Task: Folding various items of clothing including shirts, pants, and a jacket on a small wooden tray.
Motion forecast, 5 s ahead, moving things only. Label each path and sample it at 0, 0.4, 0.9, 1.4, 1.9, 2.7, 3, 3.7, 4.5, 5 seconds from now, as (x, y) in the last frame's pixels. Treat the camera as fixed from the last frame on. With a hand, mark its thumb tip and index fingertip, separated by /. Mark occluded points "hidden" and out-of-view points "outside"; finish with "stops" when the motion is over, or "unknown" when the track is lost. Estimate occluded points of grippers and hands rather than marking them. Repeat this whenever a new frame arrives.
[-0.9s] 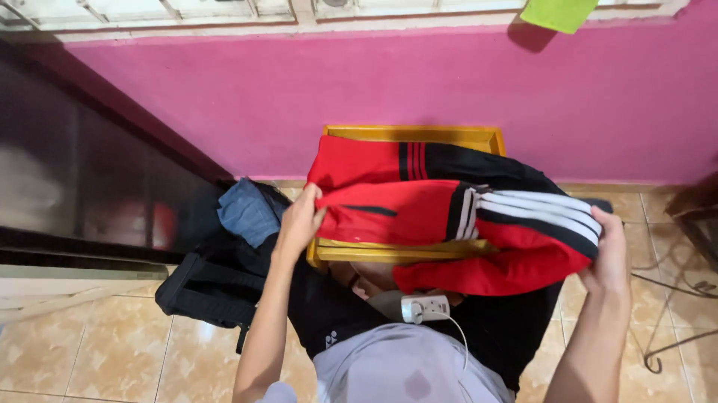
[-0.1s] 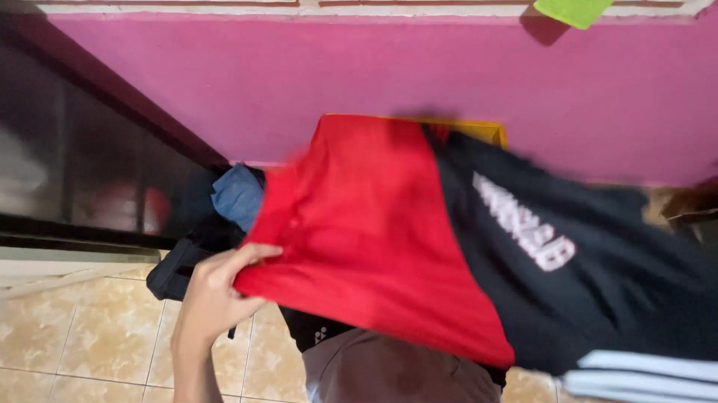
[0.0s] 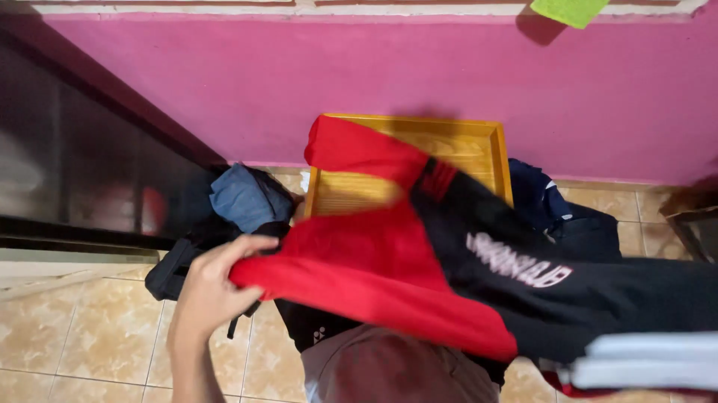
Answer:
red and black jacket: (449, 263) (419, 251) (420, 247) (423, 230) (472, 167) (418, 194) (420, 196) (409, 183) (411, 187) (412, 193)
left hand: (273, 280)/(283, 239) (316, 196)/(314, 168) (335, 190)/(333, 173) (340, 146)/(337, 129) (320, 216)/(317, 190) (312, 203)/(295, 204) (314, 211)/(307, 212) (293, 206)/(286, 200) (291, 216)/(290, 205) (498, 271)/(486, 254)
right hand: (699, 228)/(697, 225) (535, 199)/(554, 204) (502, 231)/(519, 236) (536, 189)/(537, 185) (647, 231)/(647, 240) (524, 216)/(533, 218) (513, 223)/(535, 231) (506, 228)/(522, 230) (538, 228)/(526, 228) (508, 210)/(500, 211)

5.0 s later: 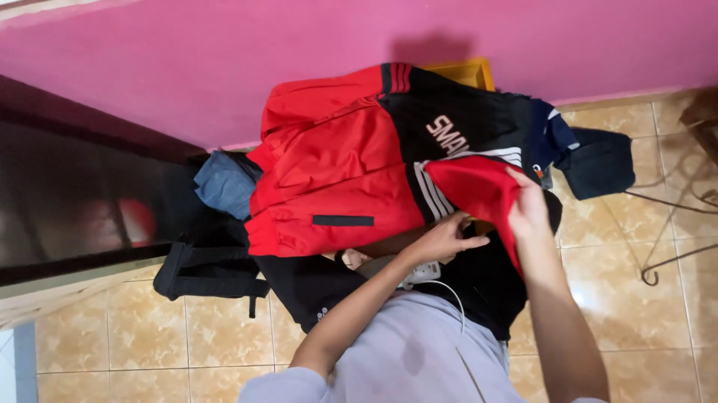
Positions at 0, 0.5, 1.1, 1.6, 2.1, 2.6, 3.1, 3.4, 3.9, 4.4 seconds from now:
red and black jacket: (393, 162) (394, 166) (386, 159) (368, 152) (380, 158) (374, 155) (393, 179) (409, 183) (398, 199) (384, 195)
left hand: (492, 239)/(480, 216) (401, 251)/(397, 229) (308, 220)/(296, 199) (292, 199)/(282, 187) (289, 156)/(273, 132) (293, 206)/(294, 195) (358, 179)/(368, 149) (369, 194)/(372, 182) (319, 232)/(333, 205) (303, 225)/(314, 200)
right hand: (500, 165)/(491, 167) (492, 159)/(484, 158) (485, 180)/(482, 182) (497, 157)/(517, 162) (376, 95)/(392, 82) (469, 107)/(480, 107) (489, 162)/(492, 154) (507, 200)/(509, 185) (525, 197)/(526, 190) (446, 150)/(446, 126)

